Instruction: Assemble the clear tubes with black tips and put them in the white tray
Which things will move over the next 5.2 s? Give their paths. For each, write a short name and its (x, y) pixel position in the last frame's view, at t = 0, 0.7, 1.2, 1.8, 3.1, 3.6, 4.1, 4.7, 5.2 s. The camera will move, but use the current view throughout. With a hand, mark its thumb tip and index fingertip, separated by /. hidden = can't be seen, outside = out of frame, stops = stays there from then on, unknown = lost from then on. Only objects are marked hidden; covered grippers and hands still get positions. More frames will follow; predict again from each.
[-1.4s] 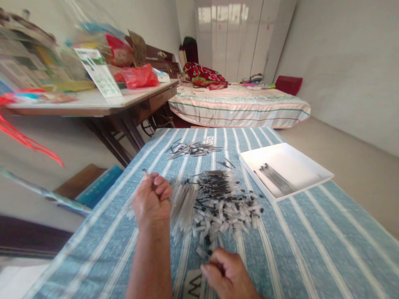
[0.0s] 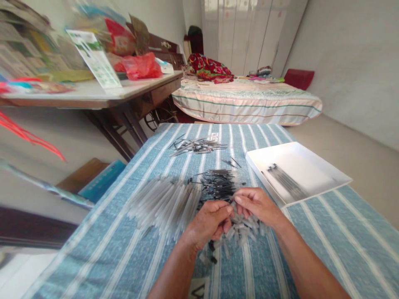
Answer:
clear pen tube with black tip: (227, 206) (229, 207) (231, 208) (232, 209) (162, 191) hidden hidden hidden hidden
clear pen tube with black tip: hidden hidden hidden hidden hidden hidden (271, 179) (224, 200) (202, 204)
thin black-tipped ink refill: hidden hidden hidden (239, 203) (239, 183) (253, 186) hidden hidden hidden
left hand: (234, 207)/(233, 218) (234, 208)/(234, 220) (234, 210)/(235, 221) (235, 209)/(234, 220) (166, 191)/(165, 188) (187, 183)/(185, 184) (211, 194)/(210, 198) (220, 193)/(225, 191) (201, 187)/(204, 189)
right hand: (234, 198)/(237, 209) (235, 202)/(236, 205) (236, 200)/(240, 208) (242, 203)/(243, 202) (244, 179)/(245, 182) (257, 186)/(257, 193) (277, 190)/(275, 192) (236, 214)/(240, 220) (206, 217)/(209, 241)

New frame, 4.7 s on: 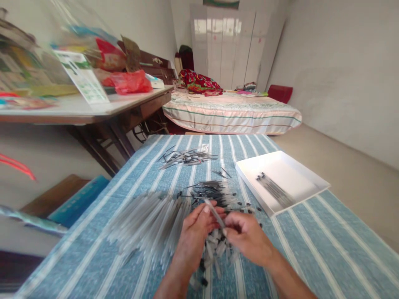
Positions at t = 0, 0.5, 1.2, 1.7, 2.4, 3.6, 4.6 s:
clear pen tube with black tip: (215, 215) (192, 222) (170, 198) (205, 218) (215, 226) stops
clear pen cap with black end: hidden (198, 242) (211, 242) hidden hidden hidden hidden
left hand: (211, 208)/(216, 206) (191, 203)/(194, 204) (172, 188)/(177, 190) (210, 214)/(213, 223) (220, 229)/(221, 242) (220, 229)/(221, 242) (220, 232)/(221, 244)
right hand: (227, 229)/(232, 236) (197, 236)/(200, 262) (215, 244)/(218, 252) (216, 210)/(224, 224) (220, 220)/(223, 229) (222, 222)/(219, 221) (223, 224)/(225, 225)

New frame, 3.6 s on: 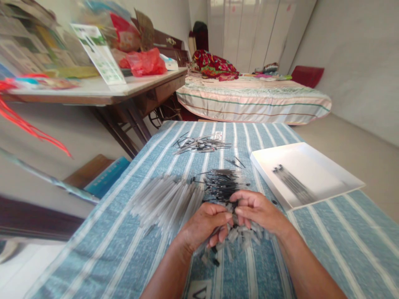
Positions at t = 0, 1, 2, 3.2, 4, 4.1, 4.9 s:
clear pen tube with black tip: (228, 213) (230, 214) (171, 190) hidden hidden hidden hidden
clear pen tube with black tip: hidden hidden hidden (281, 180) (214, 208) (211, 210) (185, 180)
thin black-tipped ink refill: hidden (236, 210) (246, 185) hidden hidden hidden hidden
left hand: (232, 215)/(233, 227) (233, 218)/(233, 229) (178, 188)/(176, 194) (197, 188)/(194, 188) (211, 192)/(214, 192) (208, 190)/(212, 192) (187, 174)/(190, 177)
right hand: (234, 209)/(231, 207) (236, 211)/(238, 212) (250, 180)/(251, 184) (284, 192)/(281, 193) (219, 222)/(224, 240) (215, 223)/(218, 242) (223, 237)/(229, 248)

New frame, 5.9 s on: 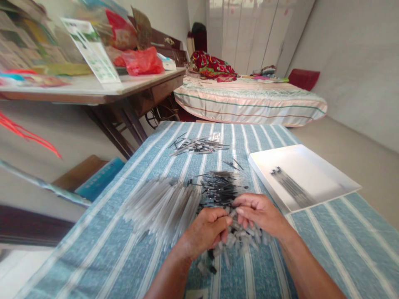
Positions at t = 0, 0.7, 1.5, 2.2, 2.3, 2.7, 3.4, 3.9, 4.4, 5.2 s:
clear pen tube with black tip: (229, 215) (230, 216) (231, 218) (232, 220) (231, 221) (232, 221) (182, 193) (156, 190) hidden hidden
thin black-tipped ink refill: hidden hidden hidden hidden hidden (239, 214) (254, 193) (246, 188) (257, 184) hidden
left hand: (232, 220)/(228, 233) (231, 222)/(226, 234) (234, 224)/(228, 237) (234, 227)/(231, 240) (233, 228)/(231, 241) (232, 227)/(229, 240) (188, 194)/(187, 196) (160, 190)/(156, 188) (162, 186)/(155, 186) (209, 198)/(208, 198)
right hand: (235, 210)/(233, 210) (235, 212)/(237, 216) (237, 212)/(242, 221) (242, 217)/(243, 217) (240, 218)/(241, 219) (240, 216)/(242, 219) (261, 195)/(263, 200) (250, 192)/(251, 196) (262, 185)/(261, 191) (287, 185)/(284, 188)

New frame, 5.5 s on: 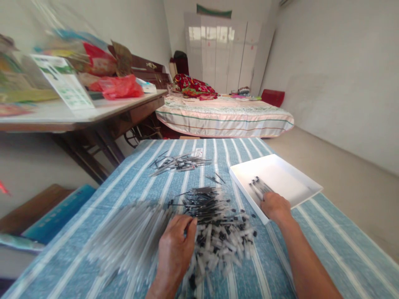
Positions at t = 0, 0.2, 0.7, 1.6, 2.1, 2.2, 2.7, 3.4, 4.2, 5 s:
clear pen tube with black tip: (259, 192) (256, 183) (192, 230) (74, 230) (186, 231) (191, 228) (206, 236) (210, 238) (211, 236) (215, 238)
left hand: (197, 222)/(197, 225) (201, 223)/(201, 225) (187, 215)/(190, 214) (96, 214)/(101, 220) (193, 217)/(195, 222) (198, 221)/(201, 228) (214, 237)/(212, 251) (214, 239)/(213, 255) (216, 240)/(213, 257) (216, 241)/(216, 258)
right hand: (267, 201)/(264, 205) (258, 193)/(257, 194) (195, 243)/(200, 255) outside (211, 236)/(211, 242) (211, 236)/(212, 244) (211, 220)/(223, 241) (215, 235)/(216, 231) (216, 232)/(221, 238) (221, 234)/(224, 233)

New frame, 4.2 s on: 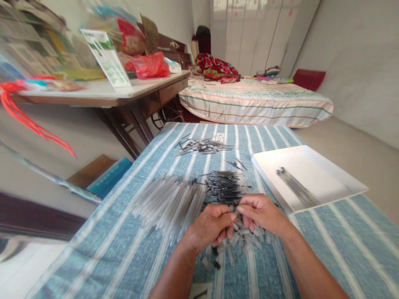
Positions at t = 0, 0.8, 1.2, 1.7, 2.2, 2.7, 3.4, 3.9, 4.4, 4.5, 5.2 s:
clear pen tube with black tip: (233, 213) (237, 215) (226, 217) (168, 188) (164, 187) hidden hidden hidden hidden hidden hidden
clear pen tube with black tip: hidden hidden hidden hidden hidden (290, 180) (233, 203) (206, 206) (202, 202) (204, 204) (213, 198)
thin black-tipped ink refill: hidden (242, 211) (244, 207) (245, 186) (240, 202) hidden hidden hidden hidden hidden hidden
clear pen cap with black end: hidden hidden hidden hidden hidden hidden (242, 225) (212, 227) (213, 231) (215, 232) (224, 220)
left hand: (238, 216)/(234, 230) (238, 217)/(236, 232) (233, 220)/(229, 231) (175, 186)/(173, 186) (171, 187)/(164, 185) (170, 184)/(164, 187) (229, 198)/(234, 194) (205, 188)/(209, 191) (204, 189)/(207, 193) (207, 189)/(210, 192) (220, 190)/(222, 196)
right hand: (239, 209)/(242, 216) (244, 212)/(246, 212) (253, 204)/(254, 208) (251, 187)/(252, 190) (246, 203)/(249, 210) (297, 188)/(296, 188) (244, 221)/(252, 230) (210, 219)/(211, 242) (210, 226)/(216, 246) (214, 226)/(218, 248) (225, 221)/(226, 223)

